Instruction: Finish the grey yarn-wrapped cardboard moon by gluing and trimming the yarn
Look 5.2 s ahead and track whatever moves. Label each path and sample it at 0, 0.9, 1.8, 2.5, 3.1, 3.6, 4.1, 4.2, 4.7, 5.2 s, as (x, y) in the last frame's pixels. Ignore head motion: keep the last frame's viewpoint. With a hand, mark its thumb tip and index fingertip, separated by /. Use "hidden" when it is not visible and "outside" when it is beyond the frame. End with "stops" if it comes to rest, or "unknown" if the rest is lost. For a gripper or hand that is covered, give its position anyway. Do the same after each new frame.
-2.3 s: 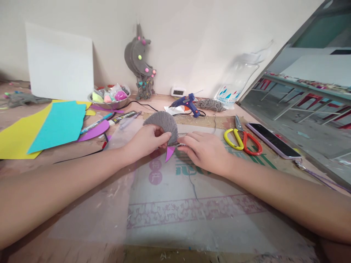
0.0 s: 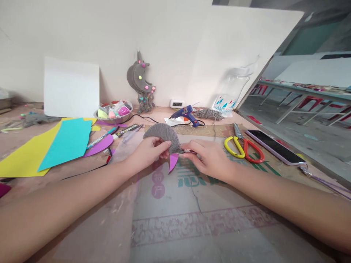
small metal thread snips: (184, 152) (181, 152) (184, 152) (190, 149) (191, 144) (192, 144) (187, 147) (185, 151) (184, 152) (182, 154)
left hand: (172, 141)/(169, 154) (172, 142)/(169, 154) (173, 141)/(169, 153) (178, 153)/(171, 161) (176, 153)/(173, 159) (175, 145)/(172, 158) (171, 141)/(168, 155) (171, 141)/(168, 156) stops
right hand: (185, 155)/(183, 150) (184, 156)/(182, 151) (183, 158)/(182, 148) (181, 151)/(182, 157) (182, 147)/(185, 154) (182, 148)/(186, 156) (185, 152)/(183, 148) (184, 156)/(181, 149) (184, 157)/(183, 150) (183, 159)/(183, 152)

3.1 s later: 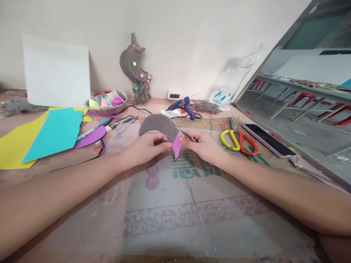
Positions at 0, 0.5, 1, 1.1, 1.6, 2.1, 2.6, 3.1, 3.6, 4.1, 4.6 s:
small metal thread snips: (188, 136) (188, 136) (183, 139) (181, 143) (180, 144) (178, 147) stops
left hand: (172, 145)/(168, 151) (171, 136)/(168, 150) (167, 132)/(163, 147) (167, 133)/(163, 148) (168, 135)/(163, 149) stops
right hand: (178, 139)/(181, 146) (178, 140)/(182, 148) (181, 144)/(179, 140) (180, 147)/(177, 141) (180, 149)/(179, 142) (179, 150)/(179, 144) stops

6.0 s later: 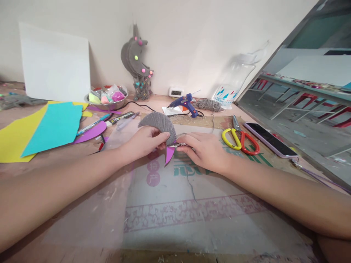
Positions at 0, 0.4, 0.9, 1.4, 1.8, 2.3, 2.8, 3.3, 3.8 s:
grey yarn-wrapped moon with purple tip: (165, 125) (164, 122) (170, 124) (175, 130) (170, 121) (171, 119) (167, 122) stops
small metal thread snips: (178, 145) (183, 144) (189, 138) (191, 135) (188, 139) (188, 137) (186, 139) (182, 142) (179, 143)
left hand: (170, 134)/(165, 148) (171, 128)/(167, 144) (176, 140)/(168, 147) (173, 139)/(171, 144) (174, 138)/(168, 146) (173, 134)/(169, 145) stops
right hand: (179, 149)/(178, 143) (176, 150)/(180, 144) (178, 141)/(184, 147) (179, 139)/(181, 143) (177, 141)/(181, 147) (177, 141)/(181, 146) (182, 144)/(180, 137) stops

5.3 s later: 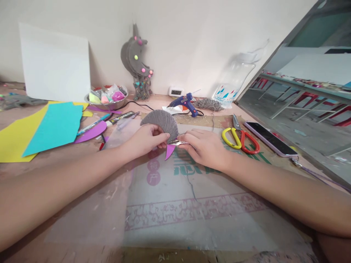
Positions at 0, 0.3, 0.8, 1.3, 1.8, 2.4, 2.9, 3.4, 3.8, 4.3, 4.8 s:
grey yarn-wrapped moon with purple tip: (167, 123) (167, 123) (168, 122) (173, 120) (173, 119) (171, 120) (171, 120) (170, 122) (170, 121) (166, 123) (163, 126)
small metal thread snips: (179, 142) (179, 143) (187, 142) (191, 137) (192, 136) (191, 138) (190, 136) (189, 134) (190, 134) (187, 139) (186, 138)
left hand: (171, 135)/(167, 142) (172, 136)/(167, 143) (173, 132)/(168, 141) (173, 142)/(171, 150) (174, 139)/(171, 147) (175, 138)/(168, 148) (172, 139)/(168, 146) (173, 140)/(171, 145) (173, 138)/(169, 145) (174, 135)/(166, 152) (172, 133)/(175, 137)
right hand: (181, 146)/(180, 142) (182, 146)/(179, 143) (179, 145)/(179, 141) (180, 137)/(184, 144) (181, 137)/(184, 144) (180, 138)/(181, 145) (180, 138)/(182, 145) (180, 137)/(182, 144) (179, 139)/(180, 144) (177, 143)/(180, 149) (178, 143)/(182, 149)

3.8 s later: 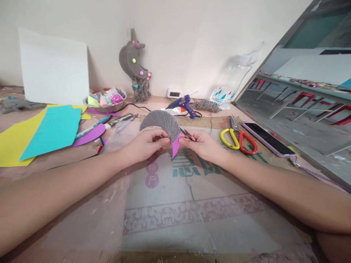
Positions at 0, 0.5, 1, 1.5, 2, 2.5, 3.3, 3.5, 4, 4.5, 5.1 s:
grey yarn-wrapped moon with purple tip: (168, 123) (164, 125) (161, 128) (159, 129) (160, 130) (168, 130) (164, 124) stops
small metal thread snips: (188, 135) (185, 141) (184, 140) (184, 140) (183, 142) (182, 143) (183, 137) (184, 137) (181, 140) stops
left hand: (171, 140)/(167, 147) (172, 137)/(164, 154) (170, 135)/(173, 139) (172, 133)/(168, 127) (172, 132)/(170, 130) (168, 128)/(166, 132) (170, 132)/(162, 142) stops
right hand: (178, 140)/(179, 146) (175, 145)/(178, 151) (176, 145)/(181, 150) (175, 145)/(173, 146) (175, 146)/(172, 148) (172, 147)/(174, 150) (187, 141)/(180, 134) (186, 141)/(180, 136) (185, 143)/(179, 138) (185, 144)/(178, 139) (184, 145)/(178, 141)

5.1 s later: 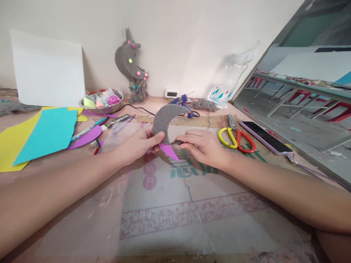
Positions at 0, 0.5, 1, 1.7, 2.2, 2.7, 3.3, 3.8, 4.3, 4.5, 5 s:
left hand: (167, 134)/(160, 142) (167, 133)/(160, 140) (168, 134)/(161, 143) (168, 133)/(160, 141) (168, 134)/(160, 142) (168, 135)/(162, 141) (168, 135)/(162, 142) (169, 135)/(162, 142) (169, 136)/(162, 143) (168, 134)/(161, 143) (171, 140)/(167, 147)
right hand: (181, 145)/(176, 141) (182, 143)/(177, 139) (181, 146)/(176, 140) (183, 142)/(178, 138) (181, 145)/(177, 140) (180, 146)/(176, 140) (181, 144)/(177, 140) (181, 146)/(176, 141) (181, 145)/(176, 141) (180, 146)/(177, 140) (172, 146)/(176, 150)

